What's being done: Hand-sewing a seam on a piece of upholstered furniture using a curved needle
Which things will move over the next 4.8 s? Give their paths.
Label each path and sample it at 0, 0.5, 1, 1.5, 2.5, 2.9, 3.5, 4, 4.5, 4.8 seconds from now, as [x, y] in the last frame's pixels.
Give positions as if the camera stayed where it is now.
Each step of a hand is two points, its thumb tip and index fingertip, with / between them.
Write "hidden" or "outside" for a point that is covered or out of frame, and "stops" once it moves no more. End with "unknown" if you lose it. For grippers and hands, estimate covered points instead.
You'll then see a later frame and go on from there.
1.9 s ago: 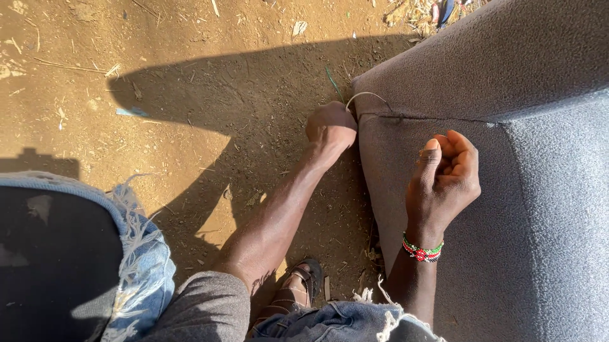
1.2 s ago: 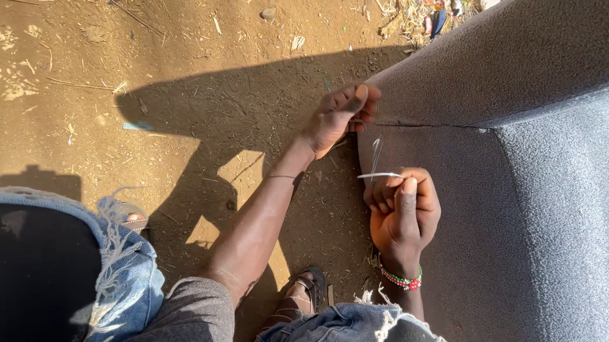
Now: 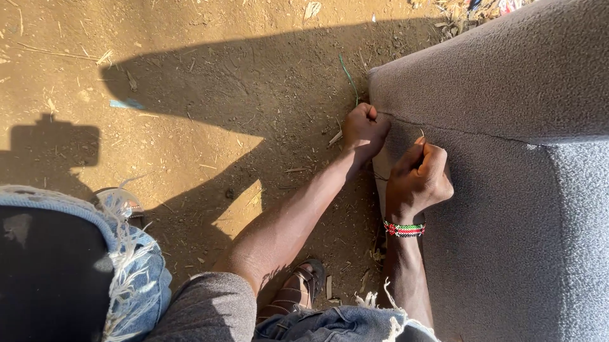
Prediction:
curved metal needle: [422, 134] [424, 135] [419, 130] [420, 130] [412, 127] [345, 100] [475, 149] [447, 132] [412, 122] [413, 132]
dark sewing thread: [381, 178] [380, 168] [383, 172] [389, 155] [387, 142] [387, 112] [411, 174] [393, 136] [381, 130] [380, 141]
left hand: [383, 126]/[378, 121] [384, 126]/[381, 120] [385, 126]/[381, 122] [392, 138]/[377, 126] [392, 125]/[384, 127] [329, 116]/[328, 127] [411, 147]/[434, 141] [392, 93]/[379, 110] [388, 84]/[380, 100] [388, 99]/[374, 112]
right hand: [429, 141]/[419, 152] [429, 140]/[420, 152] [427, 137]/[414, 147] [410, 144]/[427, 130] [413, 136]/[425, 129] [438, 138]/[452, 131] [506, 182]/[485, 191] [437, 158]/[429, 157] [406, 141]/[395, 146] [415, 139]/[404, 148]

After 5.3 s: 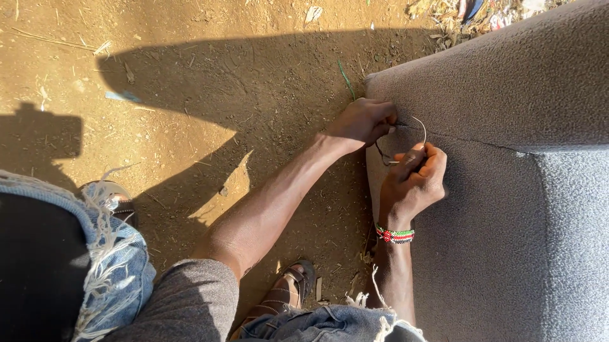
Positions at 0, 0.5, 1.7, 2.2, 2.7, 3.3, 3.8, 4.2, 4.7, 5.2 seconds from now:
curved metal needle: [423, 129] [417, 129] [413, 126] [402, 126] [402, 125] [398, 122] [350, 120] [404, 90] [440, 157] [440, 145]
dark sewing thread: [382, 154] [378, 153] [376, 154] [374, 150] [374, 145] [373, 155] [384, 119] [396, 119] [394, 179] [395, 176]
left hand: [393, 129]/[397, 116] [399, 123]/[398, 114] [397, 124]/[399, 111] [378, 123]/[382, 104] [369, 108]/[370, 109] [390, 118]/[380, 121] [344, 144]/[339, 156] [386, 95]/[388, 92] [410, 139]/[416, 138] [396, 163]/[373, 169]
right hand: [427, 147]/[420, 145] [421, 146]/[421, 136] [416, 139]/[415, 133] [410, 132]/[409, 127] [407, 131]/[402, 126] [409, 131]/[400, 124] [417, 151]/[425, 148] [433, 142]/[439, 121] [467, 189]/[451, 190] [448, 177]/[433, 181]

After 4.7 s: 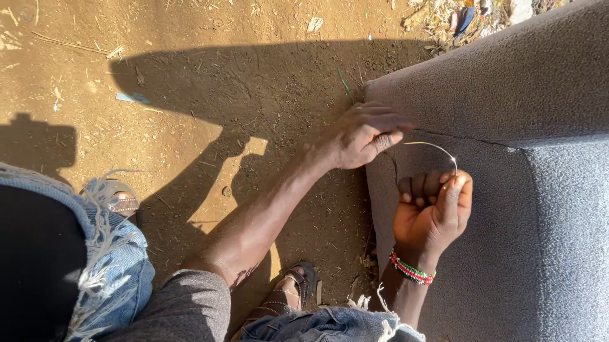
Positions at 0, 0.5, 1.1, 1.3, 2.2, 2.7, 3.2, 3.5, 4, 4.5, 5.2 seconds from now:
curved metal needle: [437, 146] [437, 137] [409, 145] [404, 144] [403, 141] [403, 135] [403, 135] [402, 134] [394, 129] [388, 125] [382, 144]
dark sewing thread: [395, 169] [394, 169] [384, 165] [375, 164] [370, 166] [370, 159] [369, 159] [368, 160] [368, 157] [360, 123] [355, 140]
left hand: [409, 130]/[415, 130] [396, 158]/[373, 164] [390, 144]/[373, 159] [377, 141]/[364, 153] [378, 135]/[368, 153] [374, 133]/[370, 149] [374, 129]/[366, 148] [372, 130]/[368, 143] [369, 123]/[368, 137] [363, 127]/[358, 119] [307, 93]/[298, 89]
right hand: [463, 176]/[448, 177] [445, 166]/[432, 171] [405, 160]/[397, 163] [400, 156]/[388, 162] [396, 153]/[383, 158] [400, 145]/[384, 150] [403, 145]/[387, 149] [403, 143]/[385, 151] [397, 139]/[382, 145] [394, 138]/[381, 138] [396, 157]/[400, 155]

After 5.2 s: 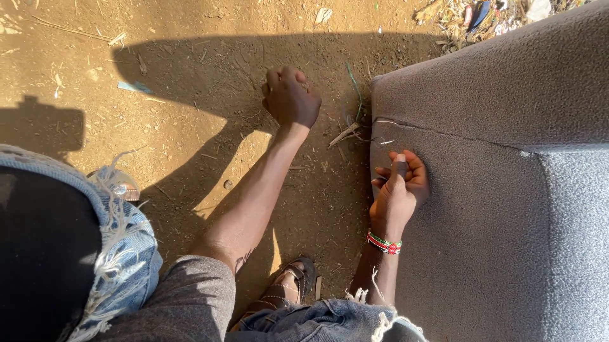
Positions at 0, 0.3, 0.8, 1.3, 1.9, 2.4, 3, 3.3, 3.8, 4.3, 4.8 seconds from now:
curved metal needle: [387, 142] [389, 140] [379, 113] [404, 109] [471, 163] [408, 134] [395, 131] [399, 130] [398, 128] stops
dark sewing thread: [360, 136] [380, 141] [402, 119] [400, 133] [415, 183] [381, 153] [373, 159] [375, 154] [375, 151] [371, 144] [365, 132]
left hand: [312, 86]/[303, 82] [385, 119]/[386, 121] [350, 131]/[350, 140] [390, 96]/[391, 96] [409, 161]/[394, 167] [381, 145]/[370, 140] [389, 137]/[376, 139] [388, 142]/[374, 143] [388, 139]/[375, 141] [377, 125]/[367, 137] [362, 113]/[356, 124]
right hand: [401, 155]/[406, 154] [406, 155]/[408, 154] [415, 156]/[416, 155] [432, 118]/[428, 101] [489, 193]/[464, 189] [409, 154]/[401, 157] [397, 144]/[392, 150] [398, 142]/[392, 149] [397, 138]/[390, 146] [399, 133]/[390, 138] [394, 134]/[384, 136]

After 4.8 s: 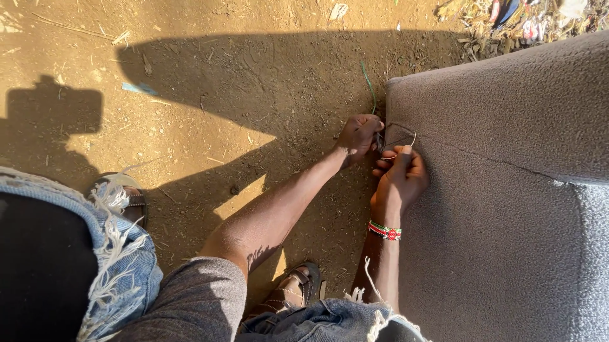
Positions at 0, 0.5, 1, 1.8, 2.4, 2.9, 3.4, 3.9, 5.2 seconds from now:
curved metal needle: [414, 139] [418, 141] [421, 142] [413, 144] [404, 143] [352, 113] [416, 157] [398, 173] [407, 143]
dark sewing thread: [379, 141] [382, 141] [385, 142] [386, 148] [392, 147] [388, 125] [384, 151] [380, 180] [371, 157]
left hand: [376, 119]/[369, 131] [381, 123]/[375, 137] [383, 124]/[377, 135] [380, 128]/[381, 136] [392, 132]/[390, 134] [331, 125]/[332, 133] [417, 150]/[423, 154] [398, 121]/[398, 134] [388, 131]/[380, 136]
right hand: [411, 146]/[400, 147] [413, 148]/[400, 148] [421, 146]/[407, 149] [411, 142]/[400, 147] [425, 169]/[415, 165] [439, 165]/[436, 159] [424, 162]/[420, 158] [416, 201]/[391, 201] [406, 147]/[399, 148]

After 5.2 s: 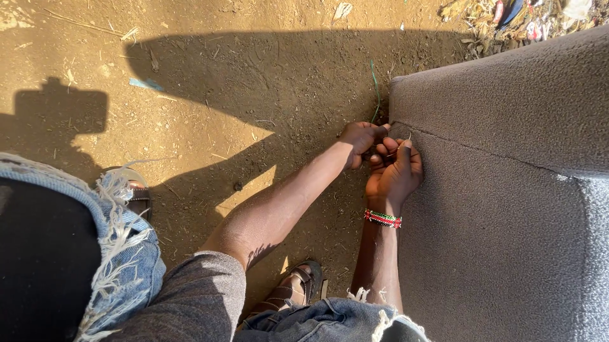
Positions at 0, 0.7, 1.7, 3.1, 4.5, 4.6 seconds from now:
curved metal needle: [409, 137] [391, 142] [368, 96] [404, 145] [405, 137] [405, 137]
dark sewing thread: [373, 152] hidden [394, 116] [382, 147] [387, 133] [386, 133]
left hand: [390, 126]/[383, 132] [375, 133]/[376, 138] [352, 115]/[350, 115] [388, 114]/[382, 114] [386, 127]/[381, 126] [386, 128]/[382, 127]
right hand: [408, 140]/[401, 142] [404, 133]/[392, 137] [428, 154]/[418, 150] [408, 160]/[400, 160] [403, 140]/[402, 142] [402, 140]/[401, 143]

